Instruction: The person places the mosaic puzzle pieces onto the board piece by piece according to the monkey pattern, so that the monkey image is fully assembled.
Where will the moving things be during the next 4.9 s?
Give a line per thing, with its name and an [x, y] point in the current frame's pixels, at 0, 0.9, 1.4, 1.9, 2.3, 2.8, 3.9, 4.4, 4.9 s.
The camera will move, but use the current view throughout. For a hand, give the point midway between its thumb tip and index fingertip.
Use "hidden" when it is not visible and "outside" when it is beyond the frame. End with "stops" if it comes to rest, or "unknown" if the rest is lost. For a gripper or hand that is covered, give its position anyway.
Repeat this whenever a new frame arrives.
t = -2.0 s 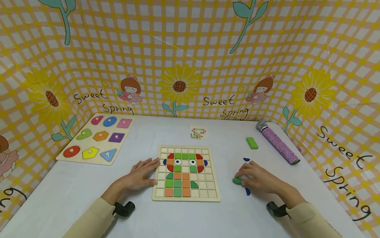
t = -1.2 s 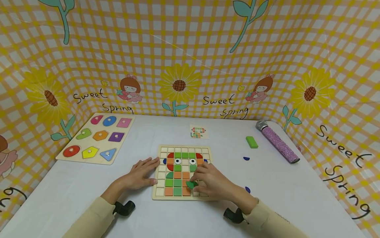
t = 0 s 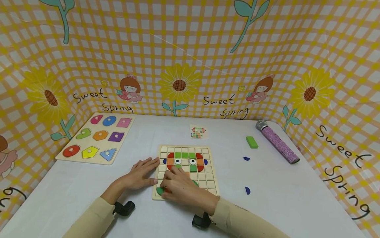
dark blue semicircle puzzle piece: [248, 190] [248, 190] [248, 190] [248, 190] [248, 189] [231, 184] [167, 180] [161, 181] [160, 182]
right hand: [172, 190] [211, 181] [246, 183] [255, 188] [256, 188] [239, 183] [175, 180] [170, 181] [172, 185]

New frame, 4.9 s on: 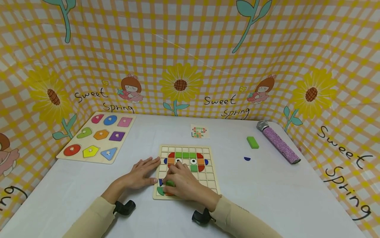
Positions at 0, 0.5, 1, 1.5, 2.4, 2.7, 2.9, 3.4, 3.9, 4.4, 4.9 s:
dark blue semicircle puzzle piece: [247, 159] [247, 159] [247, 159] [247, 159] [248, 160] [247, 160] [246, 160] [224, 162] [197, 170] [172, 172] [164, 172]
right hand: [173, 185] [173, 185] [208, 170] [246, 162] [257, 160] [255, 160] [254, 161] [233, 163] [206, 172] [181, 173] [172, 173]

